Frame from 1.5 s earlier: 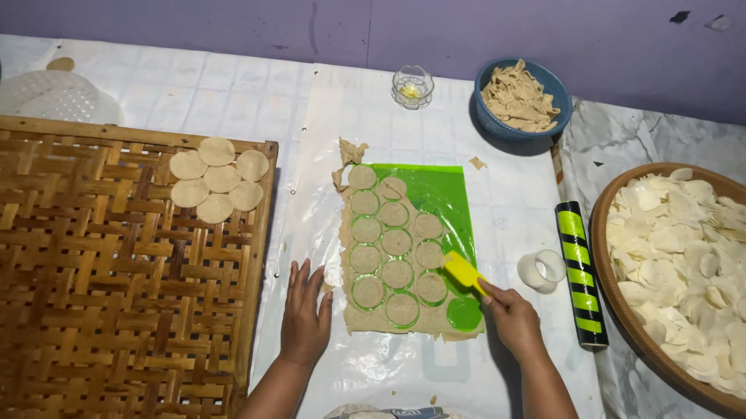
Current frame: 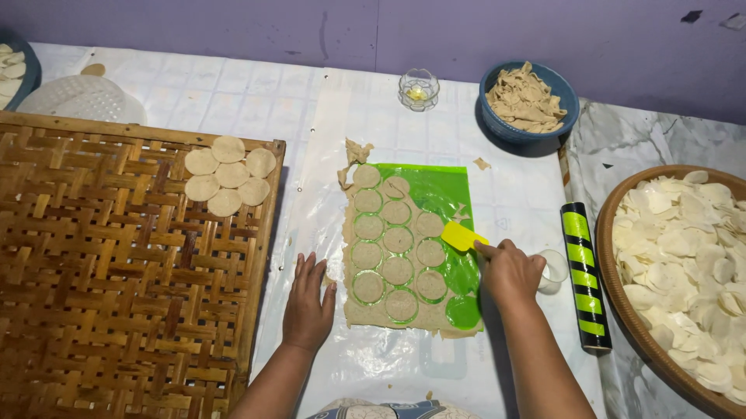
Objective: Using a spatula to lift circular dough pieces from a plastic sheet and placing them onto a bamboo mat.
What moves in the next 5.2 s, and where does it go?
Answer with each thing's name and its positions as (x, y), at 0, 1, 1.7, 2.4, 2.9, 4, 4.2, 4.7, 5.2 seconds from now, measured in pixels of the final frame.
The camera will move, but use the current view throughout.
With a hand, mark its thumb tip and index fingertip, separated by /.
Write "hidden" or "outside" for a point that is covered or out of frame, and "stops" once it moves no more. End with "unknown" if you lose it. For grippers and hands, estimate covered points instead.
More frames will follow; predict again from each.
yellow spatula: (460, 237) (457, 224) (484, 240) (493, 241) (477, 247) (473, 243) (488, 244) (472, 261) (455, 250)
round dough piece: (429, 225) (429, 225) (437, 212) (432, 208) (310, 231) (258, 211) stops
left hand: (332, 287)/(324, 264) (355, 258)/(360, 244) (436, 207)/(437, 202) (427, 201)/(425, 201) (304, 224)/(306, 221) (241, 207)/(242, 207) (235, 205)/(236, 203) (301, 234)/(306, 224) (359, 274)/(362, 266)
right hand: (483, 257)/(478, 248) (481, 251)/(480, 229) (502, 279)/(505, 256) (507, 280)/(513, 257) (495, 287)/(498, 264) (488, 280)/(493, 259) (503, 285)/(504, 262) (497, 288)/(491, 274) (476, 279)/(473, 267)

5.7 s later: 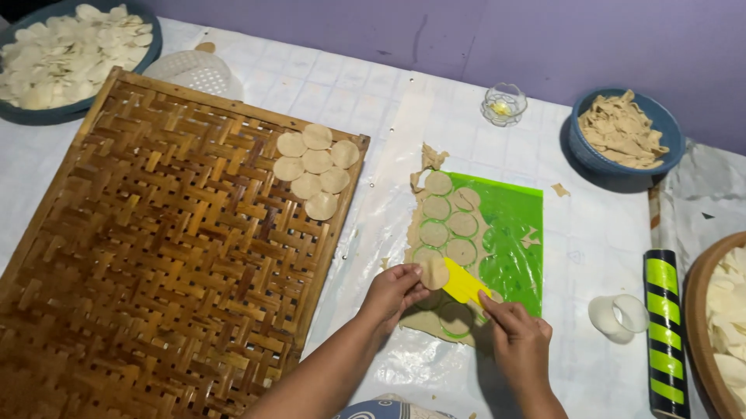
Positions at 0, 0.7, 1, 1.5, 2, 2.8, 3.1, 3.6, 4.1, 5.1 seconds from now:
yellow spatula: (463, 284) (445, 277) (465, 279) (513, 270) (496, 240) (558, 265) (506, 277) (503, 301) (549, 303) (556, 255)
round dough piece: (434, 272) (298, 216) (291, 203) stops
ragged dough scraps: hidden hidden hidden (479, 226) (479, 228) (531, 246) (490, 259) (478, 289) (529, 284) (532, 237)
left hand: (417, 271)/(423, 270) (290, 210)/(291, 207) (280, 196)/(285, 194) (274, 194)/(265, 178) (381, 286)/(387, 272) (383, 288)/(388, 278) (383, 288)/(389, 278) (382, 289)/(388, 280) stops
right hand: (490, 320)/(480, 298) (474, 317)/(466, 292) (491, 322)/(484, 298) (537, 311)/(530, 288) (515, 272)/(513, 257) (580, 305)/(573, 284) (538, 304)/(531, 282) (537, 326)/(525, 300) (588, 338)/(581, 306) (579, 295)/(580, 260)

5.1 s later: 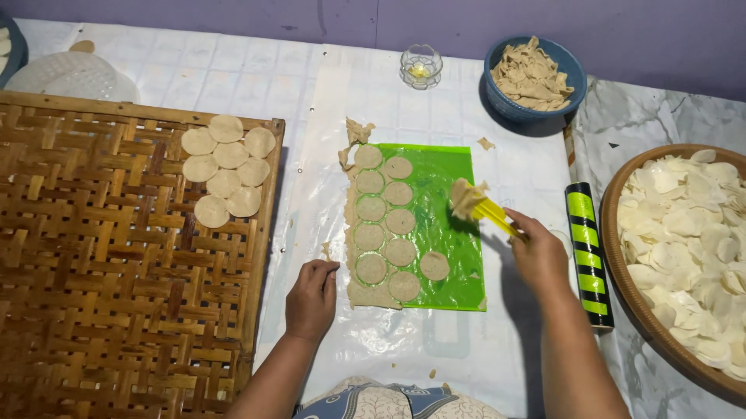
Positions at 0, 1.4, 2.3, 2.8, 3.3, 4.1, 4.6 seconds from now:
yellow spatula: (487, 211) (467, 290) (414, 294) (386, 276) (392, 272) (432, 273) (412, 263)
round dough piece: (435, 267) (435, 267) (386, 281) (196, 223) (191, 188) stops
round dough piece: (400, 251) (400, 251) (400, 251) (400, 251) (400, 251) (400, 251) (382, 251)
ragged dough scraps: (465, 198) (453, 208) stops
left hand: (330, 276)/(337, 269) (329, 278)/(334, 268) (369, 278)/(376, 279) (184, 223)/(190, 218) (172, 193)/(177, 191) (226, 225)/(221, 203) (327, 263)/(339, 257)
right hand: (512, 244)/(508, 212) (505, 320)/(494, 301) (454, 320)/(437, 300) (425, 302)/(415, 281) (429, 301)/(421, 282) (464, 294)/(460, 284) (439, 289)/(437, 272)

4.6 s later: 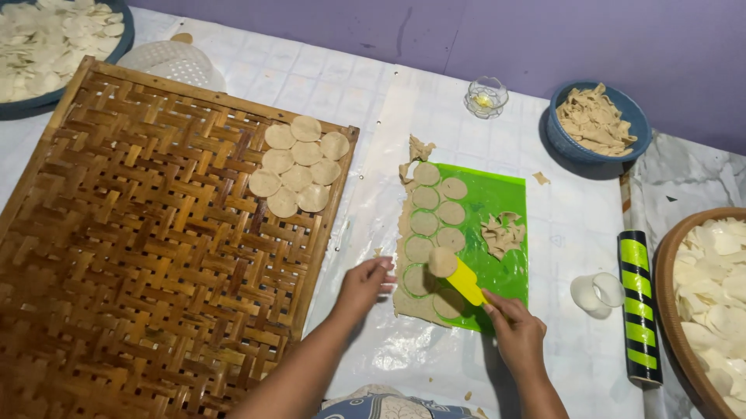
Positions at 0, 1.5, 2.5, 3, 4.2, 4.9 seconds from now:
yellow spatula: (462, 279) (445, 282) (469, 254) (419, 269) (457, 265) (466, 233)
round dough piece: (442, 262) (238, 162) stops
round dough piece: (450, 239) (450, 239) (452, 235) (393, 252) (246, 141) (244, 143)
left hand: (383, 266)/(392, 262) (224, 159)/(231, 156) (369, 238)/(371, 223) (383, 248)/(385, 246) (227, 132)/(231, 129) (317, 208)/(314, 187)
right hand: (487, 309)/(487, 292) (474, 313)/(470, 296) (490, 279)/(488, 268) (446, 299)/(440, 279) (483, 298)/(481, 281) (492, 256)/(482, 245)

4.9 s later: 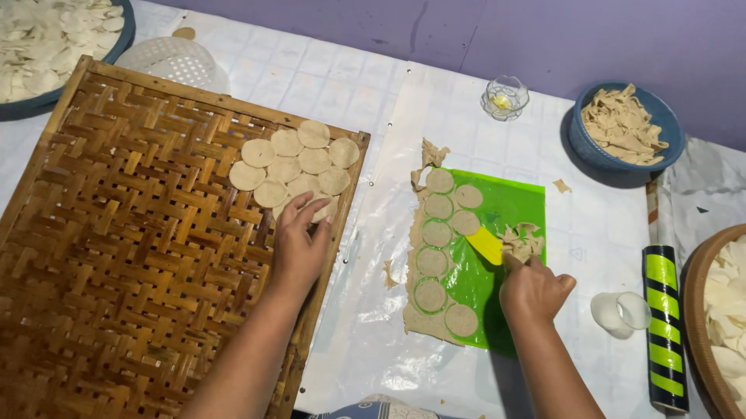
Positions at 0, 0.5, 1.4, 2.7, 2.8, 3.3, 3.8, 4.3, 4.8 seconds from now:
yellow spatula: (485, 244) (456, 252) (420, 277) (481, 208) (479, 209) (395, 270) (401, 264) (441, 258) (506, 338)
round dough piece: (465, 222) (432, 233) (264, 217) (259, 221) stops
round dough piece: (469, 197) (469, 197) (469, 197) (470, 190) (467, 188) (367, 260) (238, 203) (235, 194) (240, 209)
left hand: (331, 223)/(329, 201) (391, 249)/(399, 248) (248, 216)/(252, 213) (319, 236)/(316, 219) (338, 237)/(335, 222) (359, 259)/(361, 254) (235, 199)/(235, 192) (224, 196)/(215, 175) (288, 234)/(270, 209)
right hand: (514, 270)/(502, 258) (481, 282)/(479, 263) (456, 309)/(445, 288) (497, 235)/(497, 224) (495, 235)/(496, 224) (431, 293)/(419, 274) (435, 290)/(428, 271) (472, 289)/(469, 271) (549, 371)/(538, 355)

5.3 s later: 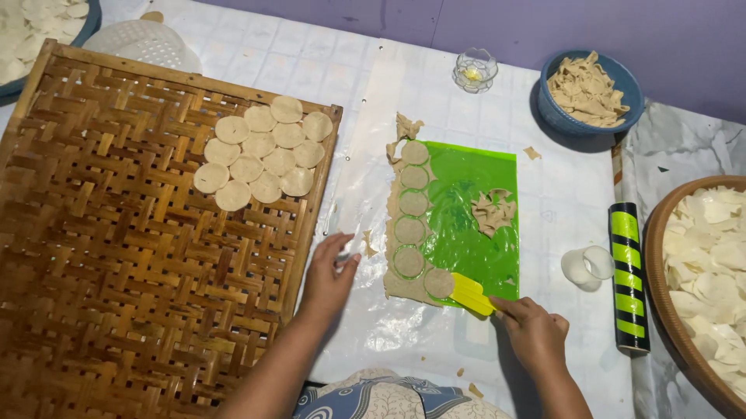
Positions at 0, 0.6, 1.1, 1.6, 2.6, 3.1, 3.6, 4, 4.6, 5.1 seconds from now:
yellow spatula: (469, 293) (420, 291) (417, 279) (451, 260) (406, 278) (443, 246) (459, 278) (429, 271) (397, 269) (405, 270)
round dough piece: (438, 283) (388, 281) (308, 214) (289, 204) (279, 208) stops
round dough piece: (408, 262) (408, 262) (408, 262) (408, 262) (408, 262) (408, 262) (408, 262) (403, 263) (357, 255) (279, 221)
dough edge strip: (396, 287) (396, 287) (396, 287) (396, 287) (396, 287) (396, 272) (368, 236) (371, 219) stops
left hand: (357, 260)/(354, 237) (380, 277)/(382, 274) (300, 213)/(301, 209) (278, 204)/(264, 193) (347, 262)/(335, 240) (387, 299)/(378, 270) (353, 230)/(353, 228) (359, 227)/(359, 210) (359, 253)/(354, 252) (263, 220)/(267, 218)
right hand: (501, 316)/(493, 303) (453, 315)/(444, 297) (453, 304)/(445, 287) (485, 293)/(479, 273) (444, 285)/(433, 277) (482, 263)/(473, 253) (497, 298)/(487, 286) (459, 289)/(452, 278) (436, 293)/(425, 274) (441, 290)/(435, 273)

